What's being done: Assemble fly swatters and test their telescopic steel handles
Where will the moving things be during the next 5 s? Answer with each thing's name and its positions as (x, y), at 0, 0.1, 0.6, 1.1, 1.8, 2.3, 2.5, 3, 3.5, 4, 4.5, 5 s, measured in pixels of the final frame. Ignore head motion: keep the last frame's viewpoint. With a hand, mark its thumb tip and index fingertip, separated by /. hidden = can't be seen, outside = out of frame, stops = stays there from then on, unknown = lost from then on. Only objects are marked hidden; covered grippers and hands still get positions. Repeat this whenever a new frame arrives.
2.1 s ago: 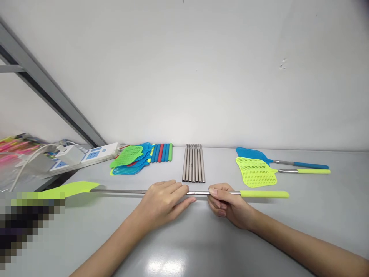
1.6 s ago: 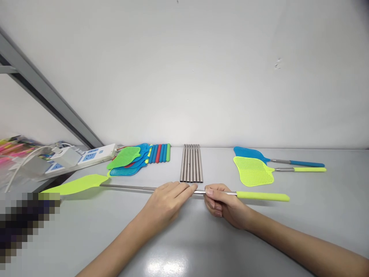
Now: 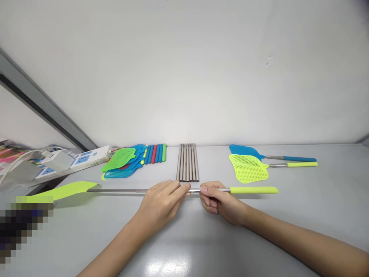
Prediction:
neon yellow telescopic fly swatter: (151, 191) (151, 191) (150, 191) (147, 190) (145, 190) (142, 192) (142, 191) (153, 189) (152, 185) (153, 187) (144, 189) (145, 189)
left hand: (185, 193)/(188, 189) (185, 193)/(188, 189) (185, 192)/(188, 189) (185, 192)/(187, 188) (186, 194)/(190, 186) (186, 195)/(186, 191) (187, 194)/(178, 197) (187, 195)/(172, 198) (180, 192)/(165, 194) (178, 191)/(164, 195) (179, 192)/(170, 195) (179, 193)/(174, 192)
right hand: (200, 189)/(212, 203) (200, 188)/(212, 203) (200, 188)/(211, 203) (200, 189)/(211, 203) (203, 188)/(213, 206) (200, 185)/(196, 203) (199, 186)/(201, 207) (200, 190)/(213, 207) (202, 187)/(218, 203) (203, 187)/(219, 203) (202, 187)/(214, 205) (201, 186)/(209, 206)

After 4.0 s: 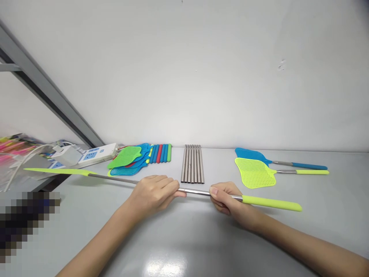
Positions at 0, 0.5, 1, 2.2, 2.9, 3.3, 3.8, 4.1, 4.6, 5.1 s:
neon yellow telescopic fly swatter: (159, 186) (150, 188) (150, 188) (143, 184) (144, 175) (143, 181) (145, 181) (145, 184) stops
left hand: (183, 192)/(169, 195) (184, 193)/(175, 195) (184, 194)/(179, 193) (179, 191)/(186, 185) (199, 219)/(202, 210) (187, 189)/(188, 172) (187, 189)/(188, 173) (186, 190)/(189, 172) (186, 189)/(191, 175) (187, 189)/(193, 176)
right hand: (210, 189)/(226, 207) (209, 189)/(219, 209) (208, 188)/(215, 209) (209, 182)/(216, 203) (215, 174)/(218, 194) (216, 175)/(219, 195) (215, 176)/(218, 196) stops

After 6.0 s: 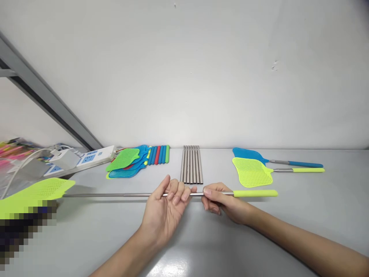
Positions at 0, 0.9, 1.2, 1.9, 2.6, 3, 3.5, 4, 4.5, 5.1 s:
neon yellow telescopic fly swatter: (140, 195) (145, 189) (144, 187) (135, 189) (140, 194) (142, 194) (147, 194) (146, 194) (143, 194) (144, 190)
left hand: (173, 178)/(170, 198) (163, 176)/(152, 190) (159, 174)/(148, 188) (159, 172)/(151, 191) (165, 175)/(166, 189) (168, 176)/(168, 188) (181, 180)/(179, 193) (180, 179)/(171, 201) (178, 178)/(164, 201) (177, 176)/(161, 195)
right hand: (205, 190)/(207, 210) (203, 191)/(219, 202) (205, 189)/(220, 200) (205, 188)/(216, 208) (202, 197)/(210, 222) (202, 197)/(209, 220) (200, 202)/(206, 221) (199, 200)/(209, 221) (200, 198)/(212, 215) (202, 197)/(217, 213)

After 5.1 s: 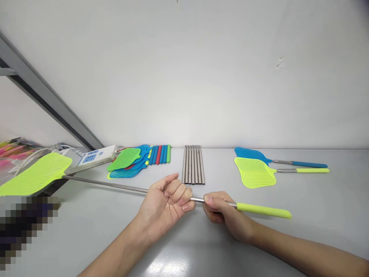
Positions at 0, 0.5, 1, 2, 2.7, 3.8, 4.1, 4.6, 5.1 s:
left hand: (179, 177)/(163, 197) (174, 176)/(158, 194) (168, 173)/(152, 191) (169, 174)/(155, 192) (182, 180)/(183, 183) (205, 191)/(203, 225) (206, 191)/(201, 224) (193, 193)/(184, 205) (188, 190)/(177, 202)
right hand: (205, 198)/(220, 215) (206, 197)/(222, 213) (209, 192)/(223, 207) (212, 193)/(223, 207) (214, 190)/(223, 207) (208, 195)/(214, 224) (203, 195)/(216, 223) (203, 193)/(222, 208) (207, 190)/(226, 206)

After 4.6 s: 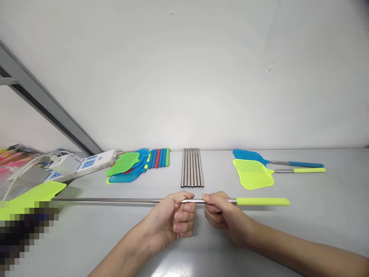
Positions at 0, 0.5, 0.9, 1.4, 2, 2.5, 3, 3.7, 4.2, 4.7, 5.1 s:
neon yellow telescopic fly swatter: (142, 201) (140, 197) (139, 196) (138, 197) (137, 197) (138, 196) (137, 190) (131, 189) (139, 178) (142, 175) (153, 174)
left hand: (193, 195)/(183, 208) (188, 193)/(177, 205) (186, 192)/(175, 205) (185, 192)/(174, 204) (177, 184)/(168, 204) (177, 180)/(168, 204) (180, 181)/(171, 207) (203, 197)/(205, 228) (214, 189)/(210, 193) (205, 191)/(196, 191) (209, 189)/(191, 191)
right hand: (202, 196)/(221, 210) (206, 193)/(225, 209) (206, 192)/(224, 208) (207, 193)/(223, 207) (209, 191)/(226, 205) (212, 188)/(228, 203) (217, 185)/(229, 203) (218, 183)/(229, 202) (222, 180)/(232, 201) (214, 182)/(228, 202) (221, 180)/(244, 197)

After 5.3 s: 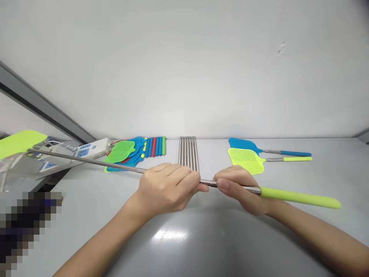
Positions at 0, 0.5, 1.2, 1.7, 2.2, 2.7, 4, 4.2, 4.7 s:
neon yellow telescopic fly swatter: (151, 172) (151, 170) (149, 169) (147, 169) (139, 176) (139, 181) (141, 182) (142, 179) (143, 176)
left hand: (204, 185)/(186, 186) (196, 182)/(181, 182) (195, 178)/(179, 178) (197, 178)/(180, 181) (208, 184)/(196, 185) (210, 188)/(196, 191) (206, 186)/(187, 196) (201, 184)/(180, 193) (194, 182)/(176, 189)
right hand: (218, 182)/(240, 196) (219, 181)/(241, 197) (226, 180)/(244, 194) (221, 174)/(236, 189) (218, 175)/(229, 197) (216, 179)/(227, 201) (220, 179)/(236, 195) (220, 177)/(237, 193) (225, 174)/(242, 188)

